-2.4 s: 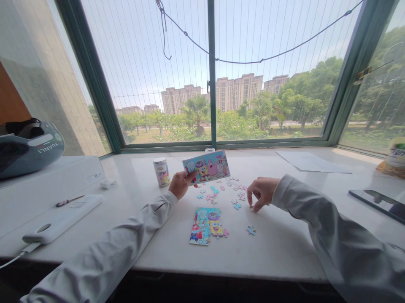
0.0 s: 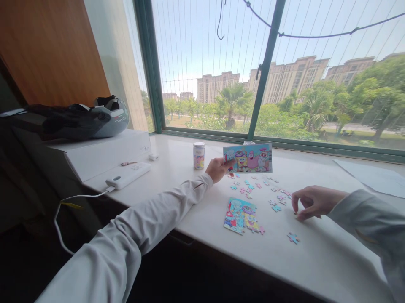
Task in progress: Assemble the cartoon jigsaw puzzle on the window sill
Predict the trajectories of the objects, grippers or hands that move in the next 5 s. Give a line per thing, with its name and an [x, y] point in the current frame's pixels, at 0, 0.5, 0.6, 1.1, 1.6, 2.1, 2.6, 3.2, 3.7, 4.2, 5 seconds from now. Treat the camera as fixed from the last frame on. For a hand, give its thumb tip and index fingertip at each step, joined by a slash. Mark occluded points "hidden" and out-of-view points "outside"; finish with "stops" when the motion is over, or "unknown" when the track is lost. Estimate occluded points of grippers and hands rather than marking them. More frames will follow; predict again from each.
right hand: [297, 219]/[298, 214] [299, 222]/[297, 213] [298, 222]/[297, 213] [298, 221]/[298, 213] [298, 221]/[301, 214] [297, 220]/[301, 211] [298, 219]/[295, 211] [294, 214]/[291, 206] [296, 216]/[291, 209] [296, 216]/[291, 208] [295, 217]/[288, 206]

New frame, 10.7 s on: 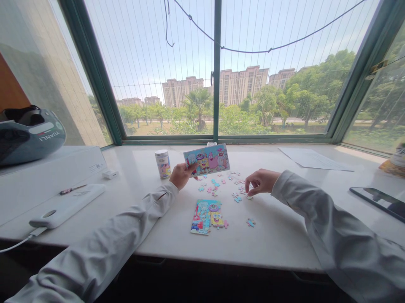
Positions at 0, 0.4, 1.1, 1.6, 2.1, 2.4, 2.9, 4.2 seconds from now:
right hand: [248, 196]/[247, 193] [249, 198]/[246, 193] [247, 193]/[245, 190] [245, 188]/[242, 189] [244, 189]/[241, 190] [244, 188]/[243, 188] [248, 182]/[247, 183] [244, 180]/[239, 181]

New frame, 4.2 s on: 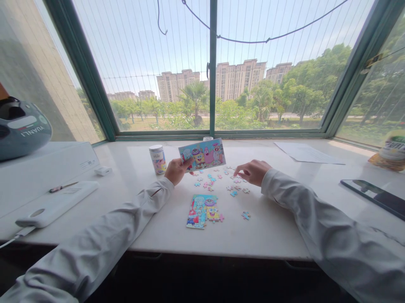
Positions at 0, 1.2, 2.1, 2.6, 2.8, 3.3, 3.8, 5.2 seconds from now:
light blue puzzle piece: [229, 189] [229, 189] [230, 189] [218, 181] [218, 181] [219, 181] [223, 183] hidden
right hand: [240, 174]/[235, 176] [240, 173]/[235, 175] [229, 191]/[231, 187] [217, 181]/[223, 181] [220, 180]/[221, 180] [221, 181]/[223, 182] [222, 181]/[227, 184] [225, 184]/[214, 186]

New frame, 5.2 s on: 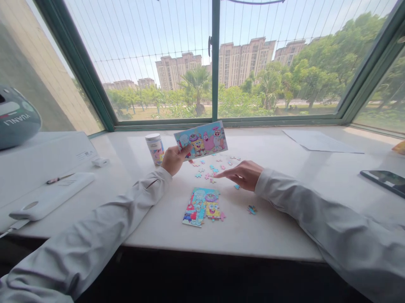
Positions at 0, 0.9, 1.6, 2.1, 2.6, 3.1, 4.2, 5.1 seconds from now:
cartoon reference picture card: [201, 141] [198, 136] [190, 119] [186, 115] [184, 112] [188, 114] [205, 144] [206, 147]
pink pastel puzzle piece: hidden [192, 163] [192, 163] [192, 163] [194, 161] [196, 159] [233, 151] [229, 156]
left hand: [193, 147]/[193, 154] [191, 142]/[191, 150] [180, 130]/[184, 139] [177, 126]/[182, 137] [175, 124]/[181, 136] [178, 125]/[185, 136] [194, 149]/[197, 156] [195, 151]/[189, 161]
right hand: [228, 176]/[216, 177] [222, 184]/[226, 180] [202, 173]/[204, 170] [203, 172]/[205, 170] [185, 177]/[186, 174] [193, 159]/[197, 157] [233, 150]/[234, 154] [228, 156]/[233, 158]

